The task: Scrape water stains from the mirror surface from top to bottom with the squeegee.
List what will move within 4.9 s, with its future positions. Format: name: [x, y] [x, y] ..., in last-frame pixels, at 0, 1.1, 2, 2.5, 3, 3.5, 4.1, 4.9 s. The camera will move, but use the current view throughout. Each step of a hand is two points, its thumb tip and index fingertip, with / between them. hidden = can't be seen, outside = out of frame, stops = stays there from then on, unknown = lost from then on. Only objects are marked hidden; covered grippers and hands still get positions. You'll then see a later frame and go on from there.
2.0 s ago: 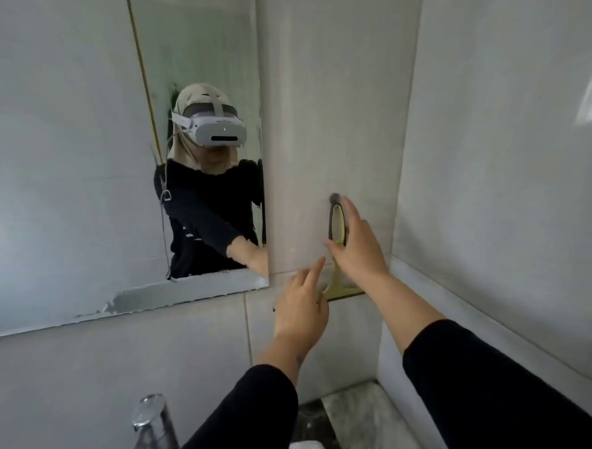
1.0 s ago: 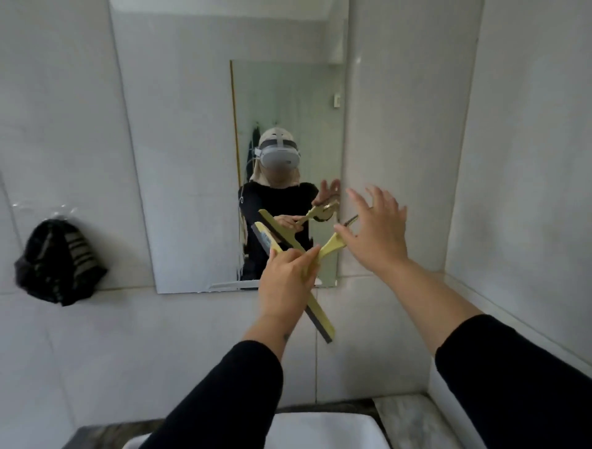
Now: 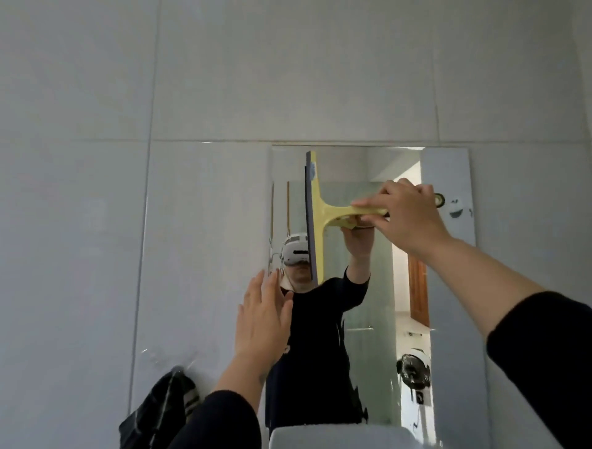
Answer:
yellow squeegee: [337, 212] [314, 170] [401, 173] [449, 173] [476, 183] [475, 223] [424, 249] [319, 247]
left hand: [288, 296]/[274, 266] [293, 284]/[268, 244] [322, 291]/[279, 248] [323, 292]/[279, 249] [322, 293]/[280, 250] [322, 294]/[281, 252] [310, 299]/[261, 265] [299, 325]/[260, 277]
right hand: [360, 211]/[350, 198] [340, 161]/[315, 152] [437, 168]/[407, 156] [488, 173]/[456, 158] [516, 199]/[485, 172] [478, 239]/[476, 232] [417, 255]/[424, 251] [317, 265]/[325, 242]

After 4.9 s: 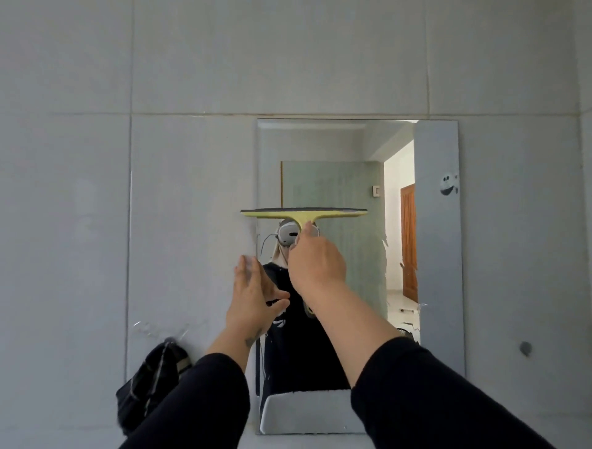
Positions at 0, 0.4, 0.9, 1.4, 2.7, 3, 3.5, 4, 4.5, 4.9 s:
yellow squeegee: [305, 222] [306, 222] [327, 231] [386, 240] [448, 297] [430, 303] [360, 308] [309, 312] [336, 323] [375, 321]
left hand: [287, 298]/[248, 253] [285, 302]/[248, 255] [290, 284]/[256, 246] [317, 252]/[307, 217] [318, 258]/[307, 221] [318, 257]/[307, 221] [268, 255]/[255, 224] [272, 254]/[261, 220] [286, 274]/[278, 233] [314, 273]/[302, 233]
right hand: [303, 240]/[312, 217] [324, 237]/[307, 208] [360, 246]/[338, 233] [426, 249]/[388, 225] [449, 315]/[453, 290] [420, 316]/[434, 297] [346, 321]/[364, 299] [310, 346]/[313, 305] [365, 340]/[330, 306] [409, 339]/[372, 305]

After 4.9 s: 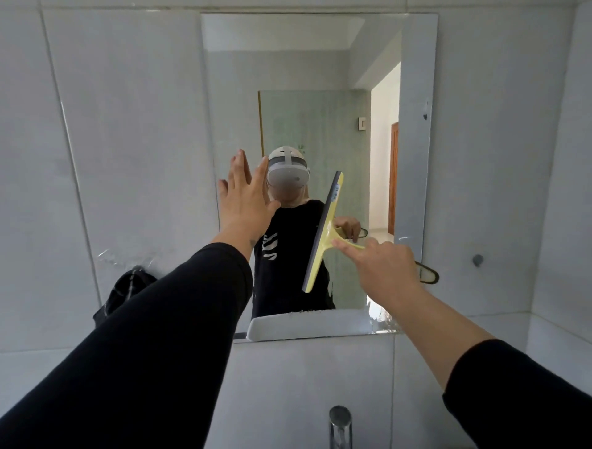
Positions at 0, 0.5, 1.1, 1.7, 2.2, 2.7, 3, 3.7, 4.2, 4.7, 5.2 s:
yellow squeegee: [335, 239] [399, 234] [413, 277] [378, 297] [328, 306] [283, 309] [266, 319] [290, 318] [340, 311] [427, 312] [467, 318]
left hand: [276, 197]/[262, 154] [279, 201]/[264, 158] [278, 203]/[264, 160] [275, 202]/[261, 163] [251, 224]/[246, 183] [253, 225]/[245, 181] [253, 225]/[245, 181] [252, 230]/[246, 192] [307, 276]/[308, 239] [332, 278]/[326, 244] [430, 306]/[436, 280]
right hand: [366, 253]/[332, 224] [431, 258]/[400, 223] [408, 302]/[416, 272] [367, 318]/[382, 293] [314, 326]/[332, 300] [268, 333]/[286, 303] [264, 350]/[267, 309] [318, 329]/[282, 305] [366, 317]/[331, 300] [459, 314]/[415, 298] [511, 304]/[484, 305]

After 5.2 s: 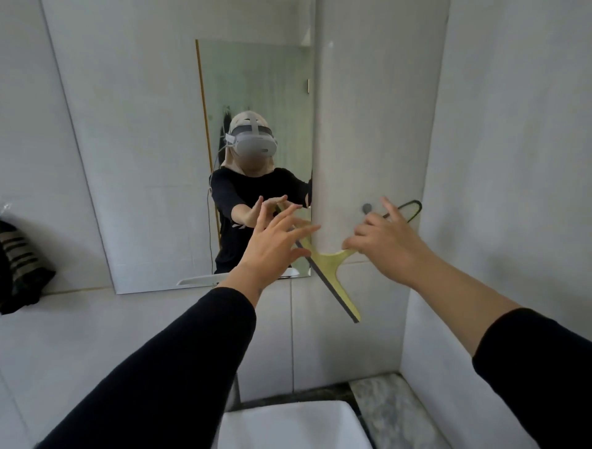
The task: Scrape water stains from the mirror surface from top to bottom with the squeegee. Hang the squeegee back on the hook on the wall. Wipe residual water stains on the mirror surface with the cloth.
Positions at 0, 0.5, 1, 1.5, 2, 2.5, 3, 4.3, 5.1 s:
yellow squeegee: [339, 257] [339, 259] [363, 278] [367, 276] [348, 277] [348, 277] hidden hidden hidden
black plaid cloth: [20, 268] [20, 268] [20, 268] [20, 268] [20, 268] outside [25, 264] [114, 2] outside
left hand: [307, 248]/[314, 224] [299, 258]/[305, 253] [324, 293]/[330, 291] [332, 294]/[334, 290] [270, 287]/[275, 280] outside/[9, 256] outside outside outside
right hand: [375, 243]/[352, 245] [363, 195]/[390, 162] [359, 220]/[365, 206] [359, 223]/[369, 209] [299, 259]/[294, 245] [72, 265]/[70, 243] outside outside outside

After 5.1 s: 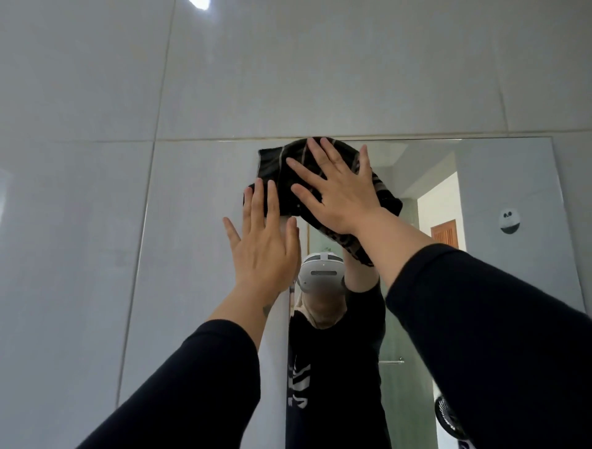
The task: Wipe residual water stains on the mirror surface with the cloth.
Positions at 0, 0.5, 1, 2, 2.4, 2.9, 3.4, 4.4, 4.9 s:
black plaid cloth: [321, 190] [368, 200] [486, 182] [371, 222] [317, 256] [389, 287] [542, 317] [342, 361] [375, 444]
left hand: [289, 216]/[268, 180] [320, 251]/[287, 219] [334, 259]/[285, 223] [301, 277]/[263, 243] [264, 289]/[224, 259] [324, 308]/[285, 265] [352, 307]/[300, 270] [267, 342]/[245, 301] [297, 412]/[271, 363]
right hand: [296, 185]/[291, 155] [347, 195]/[350, 164] [465, 173]/[474, 145] [348, 225]/[355, 191] [289, 270]/[286, 234] [366, 306]/[365, 254] [505, 306]/[520, 263] [324, 375]/[296, 331] [352, 446]/[333, 396]

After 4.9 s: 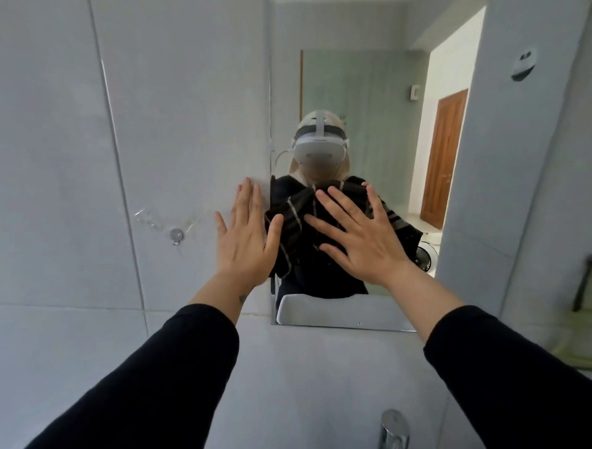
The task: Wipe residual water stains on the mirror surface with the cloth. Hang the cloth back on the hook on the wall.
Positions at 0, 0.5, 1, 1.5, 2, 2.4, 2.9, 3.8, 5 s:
black plaid cloth: [338, 231] [429, 231] [481, 273] [382, 251] [314, 298] [376, 307] [455, 301] [493, 329] [190, 262]
left hand: [277, 214]/[255, 183] [298, 222]/[265, 191] [308, 227]/[266, 195] [297, 226]/[266, 195] [261, 298]/[244, 265] [297, 304]/[267, 272] [316, 301]/[284, 269] [471, 315]/[494, 297] [129, 246]/[149, 212]
right hand: [322, 240]/[309, 209] [419, 223]/[417, 187] [462, 263]/[493, 229] [362, 252]/[351, 218] [284, 313]/[271, 279] [351, 318]/[339, 286] [433, 307]/[443, 271] [513, 317]/[512, 292] [198, 212]/[187, 208]

